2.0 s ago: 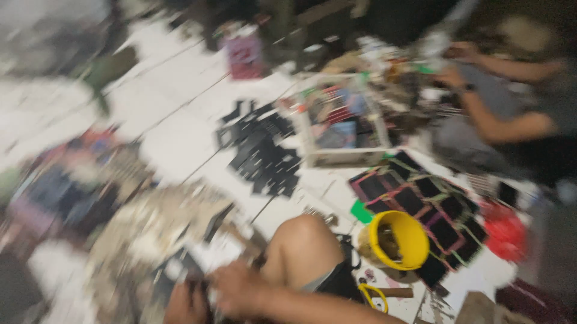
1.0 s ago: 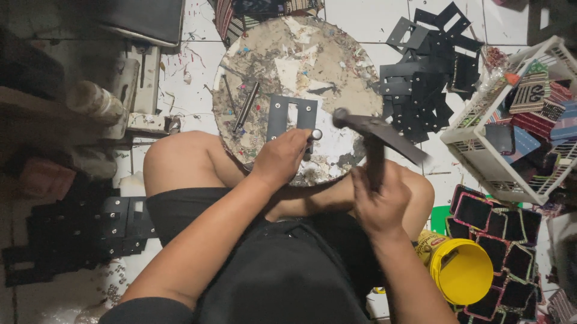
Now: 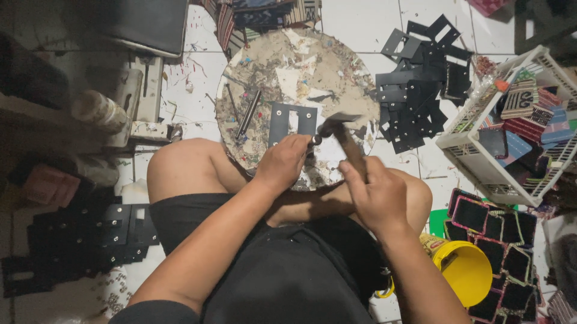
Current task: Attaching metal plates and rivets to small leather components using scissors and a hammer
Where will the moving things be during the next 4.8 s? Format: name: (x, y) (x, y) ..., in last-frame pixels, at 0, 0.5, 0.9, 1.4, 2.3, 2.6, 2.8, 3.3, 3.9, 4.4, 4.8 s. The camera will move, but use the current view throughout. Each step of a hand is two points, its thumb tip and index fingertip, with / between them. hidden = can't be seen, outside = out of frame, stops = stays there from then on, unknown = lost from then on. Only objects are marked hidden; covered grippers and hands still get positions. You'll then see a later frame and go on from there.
wooden-handled hammer: (349, 146) (362, 124) (356, 131) stops
thick steel setting punch: (315, 142) (305, 138) (296, 133) (300, 132) (250, 129) (272, 139) (283, 145) (289, 150) stops
black slotted leather piece with four snaps: (293, 124) (293, 124) (293, 124) (293, 124) (284, 131) (307, 116) (310, 94) (240, 109) (202, 99) (265, 114) (346, 160)
left hand: (306, 150)/(307, 145) (303, 149)/(304, 142) (304, 143)/(306, 136) (306, 139)/(302, 136) (252, 128)/(258, 126) (271, 149)/(267, 140) (281, 156)/(274, 147) (208, 108)/(221, 101) (199, 117)/(198, 103) (263, 139)/(262, 126) (340, 156)/(335, 142)
right hand: (343, 167)/(362, 173) (358, 139)/(369, 145) (312, 161)/(310, 152) (301, 164)/(305, 151) (295, 154)/(308, 150) (330, 128)/(340, 123) (337, 109)/(352, 100) (270, 107)/(274, 91) (209, 102)/(204, 91) (280, 121)/(274, 110) (370, 166)/(357, 147)

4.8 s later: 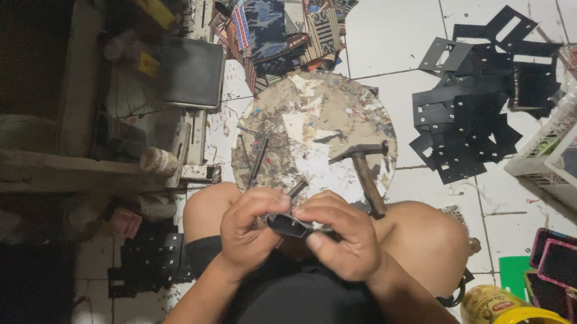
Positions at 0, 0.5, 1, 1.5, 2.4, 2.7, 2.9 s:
black slotted leather piece with four snaps: (296, 227) (339, 262) (266, 213) (242, 210) (228, 209) (231, 211) (233, 211)
left hand: (286, 224)/(285, 208) (325, 266)/(328, 256) (246, 211)/(241, 202) (221, 202)/(220, 196) (200, 207)/(205, 196) (204, 214)/(207, 206) (203, 210)/(207, 200)
right hand: (311, 238)/(299, 217) (341, 262)/(339, 249) (289, 235)/(294, 206) (259, 224)/(260, 217) (248, 221)/(250, 205) (259, 218)/(261, 207) (258, 218)/(259, 207)

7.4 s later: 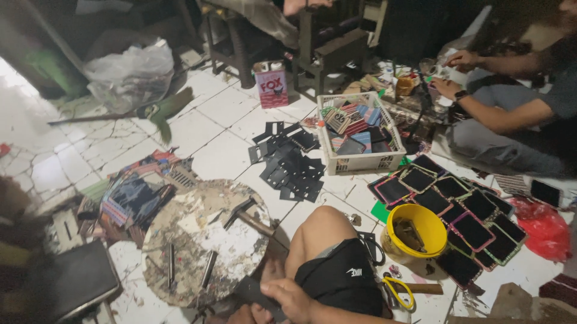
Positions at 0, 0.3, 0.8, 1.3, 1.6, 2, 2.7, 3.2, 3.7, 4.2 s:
black slotted leather piece with four snaps: (255, 295) (258, 277) (213, 267) (226, 285) (230, 297) (229, 304) (209, 307) outside outside outside
left hand: (264, 305)/(260, 323) (290, 314)/(273, 306) (222, 273)/(214, 276) (213, 284)/(217, 289) (213, 299)/(221, 305) (216, 309)/(221, 316) (223, 320)/outside outside outside outside
right hand: (263, 284)/(257, 305) (265, 276)/(259, 274) (230, 275)/(223, 265) (237, 275)/(230, 275) (234, 276)/(230, 288) (226, 280)/(226, 287) (231, 304)/(233, 305) (244, 307)/(242, 301) outside outside/(251, 323)

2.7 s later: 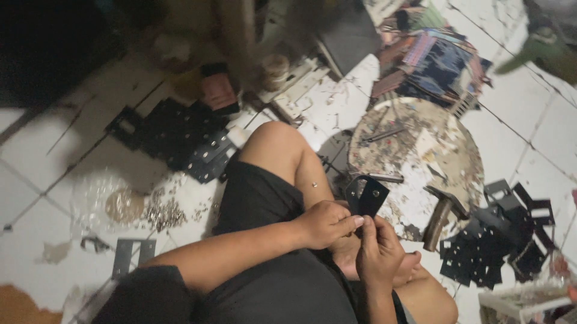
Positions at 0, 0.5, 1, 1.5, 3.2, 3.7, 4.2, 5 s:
black slotted leather piece with four snaps: (366, 198) (337, 208) (252, 194) (214, 156) hidden hidden hidden hidden
black slotted leather piece with punched holes: hidden hidden hidden hidden hidden hidden (470, 242) (444, 241)
left hand: (363, 220)/(345, 235) (305, 196)/(311, 188) (238, 183)/(238, 173) (208, 169)/(189, 139) (325, 164)/(324, 142) unknown
right hand: (369, 220)/(367, 220) (356, 224)/(360, 220) (312, 217)/(309, 210) (334, 229)/(333, 224) (431, 268)/(429, 269) (458, 240)/(466, 246) (471, 243)/(480, 250) (485, 260)/(485, 255)

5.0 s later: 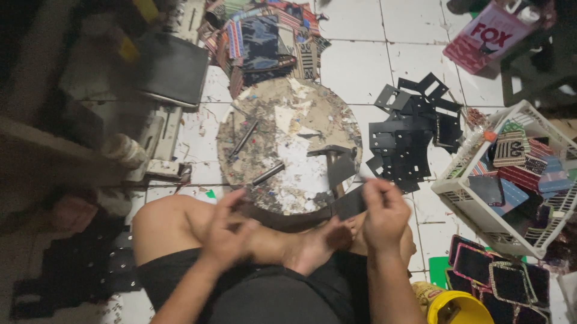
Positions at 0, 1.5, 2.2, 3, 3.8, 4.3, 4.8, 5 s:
black slotted leather piece with punched holes: (346, 184) (275, 247) (276, 226) (286, 193) stops
small silver snap rivet: hidden hidden hidden hidden hidden outside (114, 302) hidden
left hand: (252, 221)/(238, 189) (278, 247)/(279, 227) (267, 228)/(271, 214) (122, 272)/(110, 262) outside outside (114, 304)/(113, 300) (157, 247)/(156, 242)
right hand: (370, 184)/(368, 179) (282, 230)/(280, 226) (365, 214)/(364, 208) (370, 200)/(389, 210) unknown

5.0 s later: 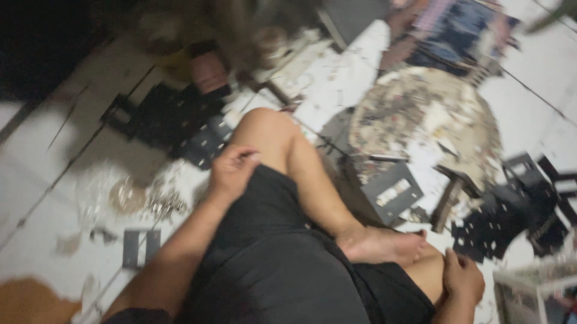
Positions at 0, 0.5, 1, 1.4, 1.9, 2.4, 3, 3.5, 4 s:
black slotted leather piece with punched holes: (392, 193) (392, 193) (392, 193) (392, 193) (392, 193) (397, 192) (405, 216) (402, 236) (362, 220)
small silver snap rivet: hidden hidden hidden (365, 124) (381, 235) (400, 236) (425, 238) (424, 243) hidden
left hand: (257, 157)/(257, 152) (373, 134)/(376, 131) (366, 129)/(368, 125) (364, 123)/(365, 119) (377, 234)/(377, 232) (395, 211)/(398, 198) (407, 214)/(414, 202) (411, 248)/(427, 237) (346, 220)/(352, 208)
right hand: (449, 250)/(453, 259) (448, 253)/(453, 260) (447, 248)/(452, 256) (461, 253)/(469, 256) (385, 241)/(392, 230) (414, 252)/(418, 248) (424, 242)/(433, 238) (422, 242)/(430, 242) (391, 225)/(394, 220)

